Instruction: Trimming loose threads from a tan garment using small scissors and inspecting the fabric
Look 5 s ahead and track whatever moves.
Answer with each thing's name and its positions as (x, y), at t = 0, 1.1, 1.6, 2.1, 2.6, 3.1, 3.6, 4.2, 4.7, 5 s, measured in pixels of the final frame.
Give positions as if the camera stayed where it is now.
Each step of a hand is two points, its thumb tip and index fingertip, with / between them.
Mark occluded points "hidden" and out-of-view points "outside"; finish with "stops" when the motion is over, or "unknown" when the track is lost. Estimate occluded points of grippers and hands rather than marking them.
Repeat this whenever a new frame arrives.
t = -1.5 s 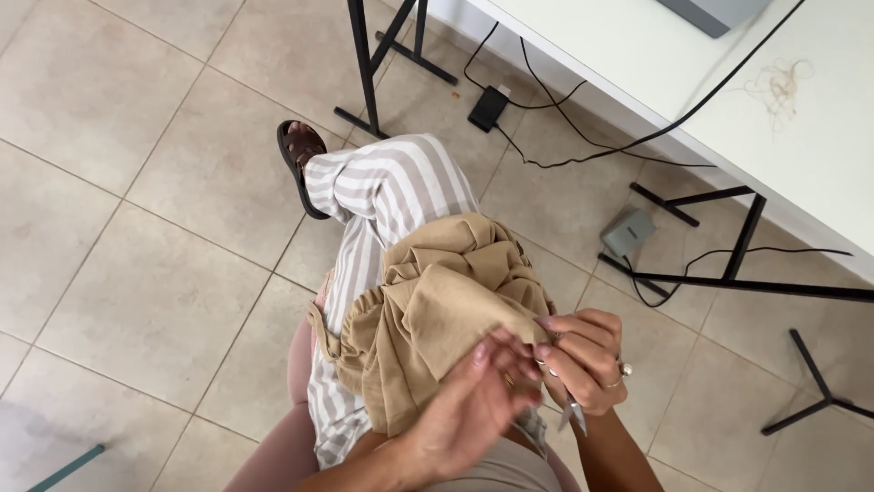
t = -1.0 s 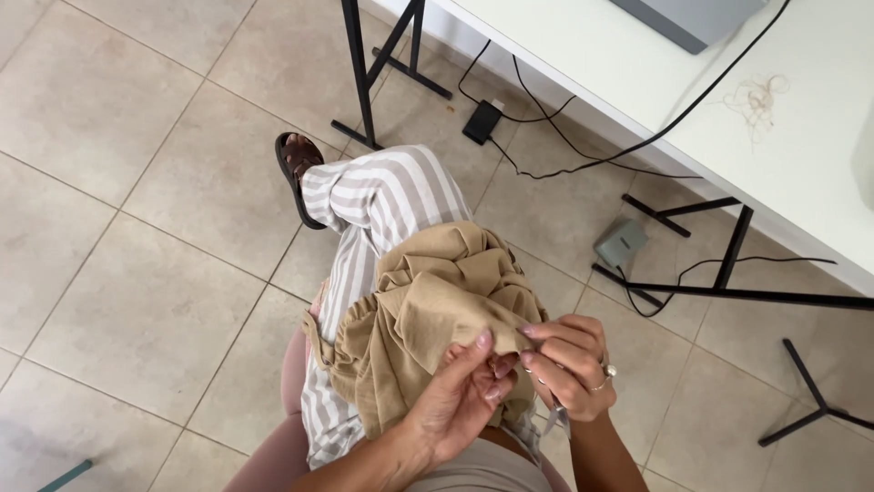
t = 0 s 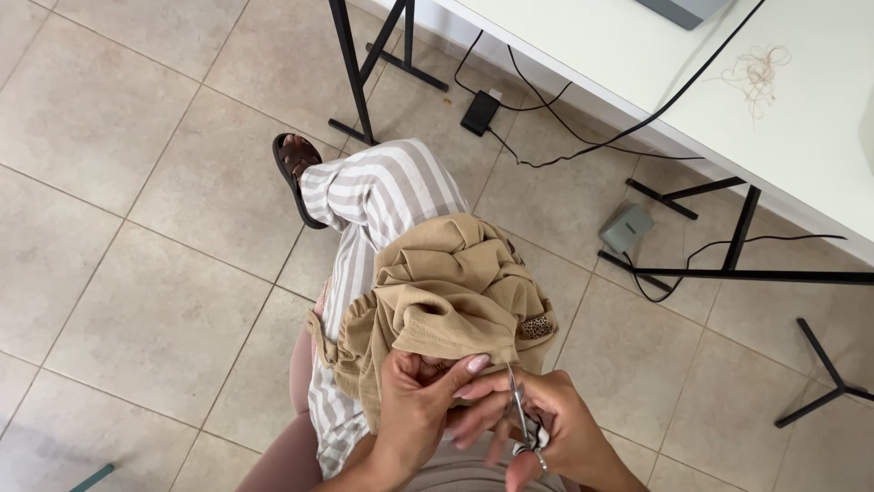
small metal scissors: (524, 421) (526, 415) (523, 415) (547, 415) (527, 431) (525, 423) (526, 419) stops
left hand: (482, 357)/(479, 370) (482, 368)/(484, 374) (504, 372)/(490, 387) (493, 377)/(475, 388) (480, 370)/(465, 392) (486, 371)/(446, 343) (489, 370)/(456, 400) stops
right hand: (515, 487)/(463, 396) (524, 475)/(470, 411) (510, 472)/(474, 423) (566, 448)/(526, 416) (531, 483)/(486, 408) (526, 481)/(480, 405) (527, 473)/(484, 405) (522, 471)/(484, 405) (526, 469)/(487, 407) (514, 464)/(482, 403)

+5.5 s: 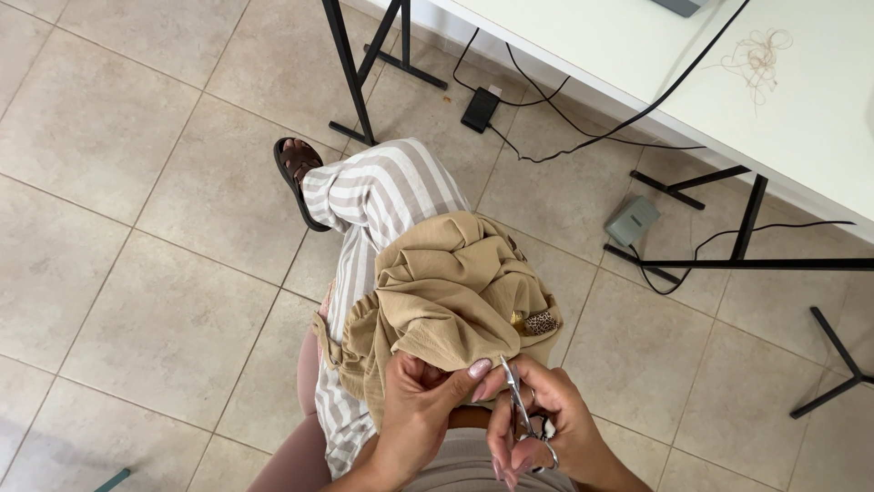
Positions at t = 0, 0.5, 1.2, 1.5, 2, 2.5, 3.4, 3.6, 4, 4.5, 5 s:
small metal scissors: (523, 410) (523, 410) (525, 410) (524, 410) (518, 415) (521, 419) (523, 416) (524, 416) (524, 415) (541, 413) (523, 420)
left hand: (486, 363)/(453, 395) (485, 362)/(452, 395) (486, 362)/(458, 389) (488, 365)/(450, 399) (485, 364)/(458, 410) (486, 373)/(478, 391) (488, 373)/(470, 382) (486, 368)/(456, 415) (486, 370)/(467, 409) (488, 373)/(469, 413) (486, 371)/(475, 401)
right hand: (515, 459)/(486, 401) (516, 465)/(483, 405) (521, 462)/(487, 403) (519, 463)/(492, 403) (514, 479)/(485, 416) (524, 474)/(489, 416) (527, 473)/(491, 415) (527, 468)/(489, 413) (527, 467)/(490, 411) (523, 469)/(502, 414) (528, 472)/(490, 416)

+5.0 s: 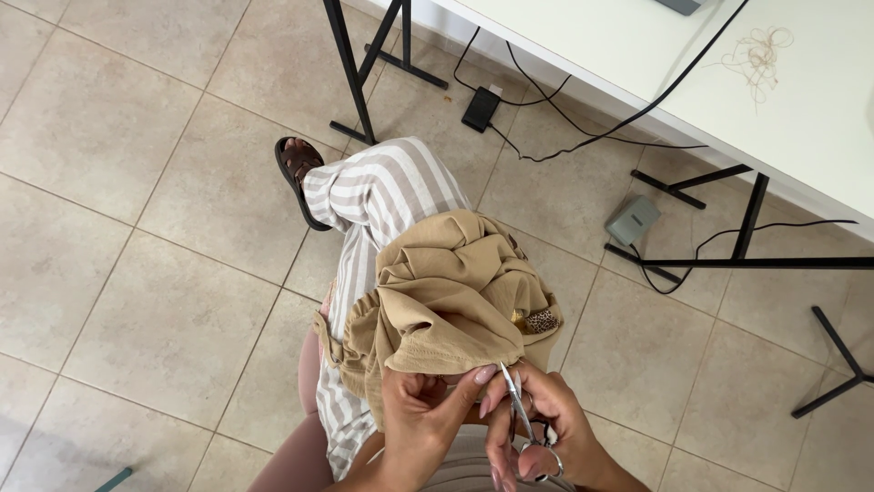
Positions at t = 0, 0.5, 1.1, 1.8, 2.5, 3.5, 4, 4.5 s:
tan garment: (442, 313) (442, 315) (440, 314) (442, 314) (443, 313) (448, 313) (462, 303) (433, 323)
small metal scissors: (523, 415) (545, 408) (522, 416) (524, 416) (524, 414) (743, 326) outside (872, 116)
left hand: (486, 368)/(476, 398) (495, 373)/(476, 376) (491, 370)/(477, 395) (493, 371)/(483, 386) (375, 333)/(385, 312) (372, 343)/(356, 306) (467, 326)/(455, 315) (456, 298)/(454, 295)
right hand: (528, 467)/(491, 412) (528, 463)/(504, 409) (527, 467)/(494, 414) (520, 470)/(495, 414) (519, 469)/(497, 417) (748, 293)/(746, 268) (842, 127)/outside (680, 192)/(661, 195)

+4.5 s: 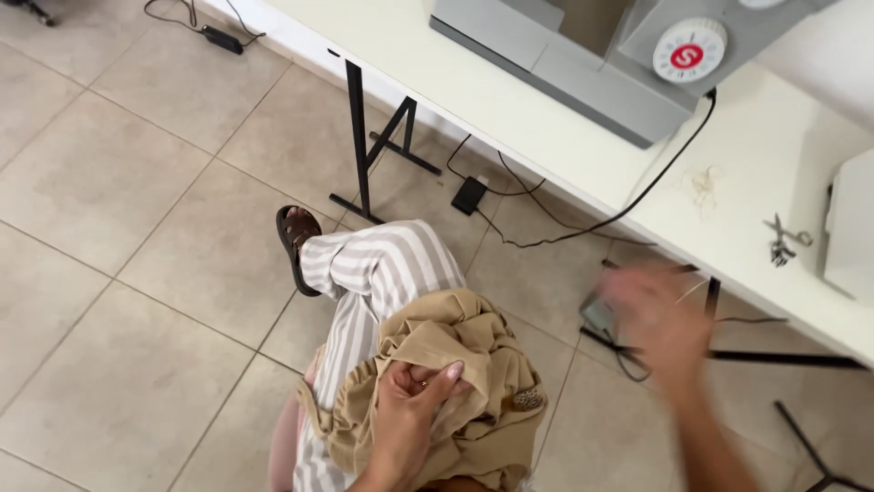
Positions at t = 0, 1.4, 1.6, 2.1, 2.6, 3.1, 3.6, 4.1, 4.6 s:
left hand: (457, 367)/(455, 364) (462, 389)/(463, 384) (456, 374)/(446, 386) (447, 370)/(442, 377) (441, 373)/(443, 381) (456, 384)/(453, 383) (467, 398)/(462, 392) (450, 388)/(437, 361) (449, 379)/(439, 398)
right hand: (649, 289)/(634, 290) (473, 381)/(482, 381) (471, 375)/(475, 385) (473, 376)/(470, 379) (498, 375)/(495, 380) (466, 390)/(473, 383) (491, 392)/(491, 394) (483, 395)/(483, 399) (476, 391)/(477, 392)

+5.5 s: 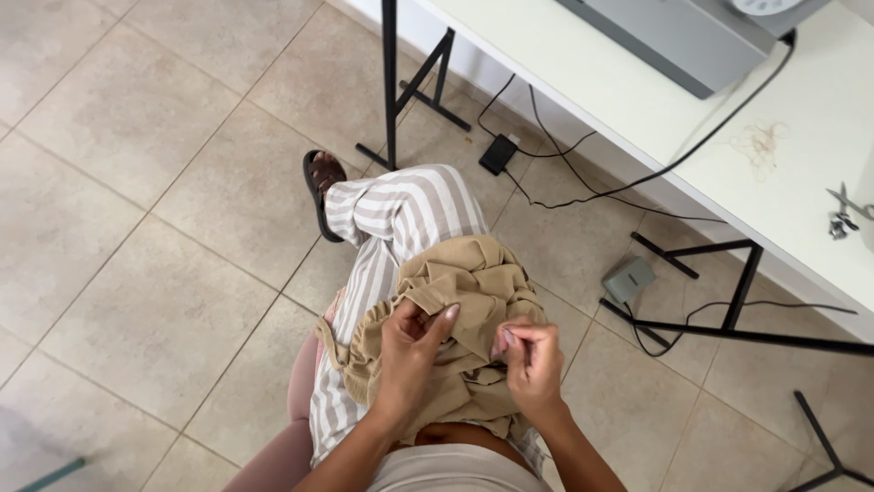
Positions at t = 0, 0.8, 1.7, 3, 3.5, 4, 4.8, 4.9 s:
left hand: (451, 311)/(455, 305) (482, 345)/(471, 295) (463, 345)/(463, 358) (503, 342)/(515, 347) (499, 346)/(505, 335) (492, 334)/(501, 321) (484, 324)/(483, 320) (460, 308)/(463, 300)
right hand: (513, 334)/(512, 338) (519, 331)/(519, 319) (546, 328)/(534, 349) (556, 343)/(559, 342) (545, 340)/(550, 351) (521, 343)/(532, 332) (547, 323)/(541, 328) (591, 314)/(586, 318)

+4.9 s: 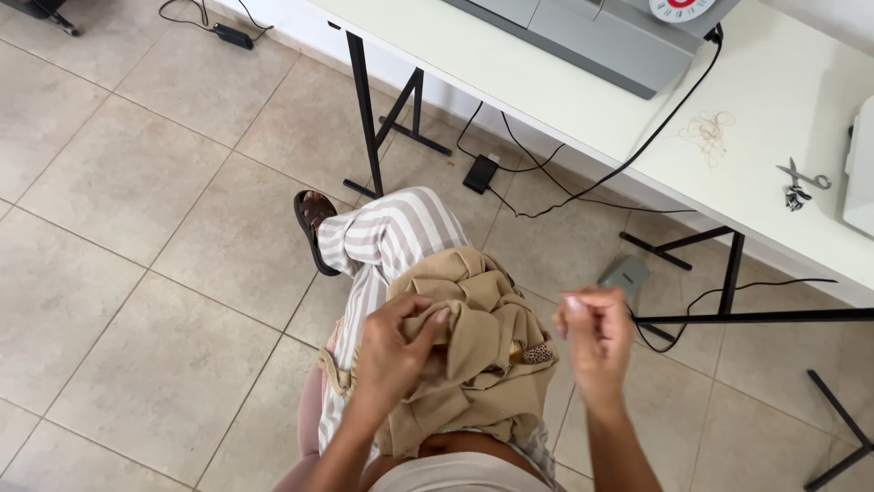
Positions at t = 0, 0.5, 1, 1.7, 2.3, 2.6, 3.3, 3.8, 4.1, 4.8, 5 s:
tan garment: (448, 350) (456, 346) (447, 346) (442, 354) (447, 352) (424, 349) (434, 347) (439, 347) (439, 346) (454, 347) (451, 348)
left hand: (445, 315)/(448, 307) (464, 335)/(466, 321) (454, 326)/(462, 313) (403, 329)/(397, 324) (407, 310)/(397, 314) (505, 383)/(513, 372) (496, 337)/(498, 335) (497, 332)/(486, 352) (481, 317)/(477, 305) (473, 324)/(476, 314) (475, 330)/(471, 332)
right hand: (566, 305)/(562, 309) (805, 95)/(822, 66) (774, 103)/(769, 84) (505, 295)/(504, 286) (527, 295)/(536, 301) (519, 309)/(528, 320) (505, 334)/(513, 332) (514, 341)/(506, 345) (502, 330)/(494, 333) (724, 113)/(724, 127) (730, 132)/(736, 122)

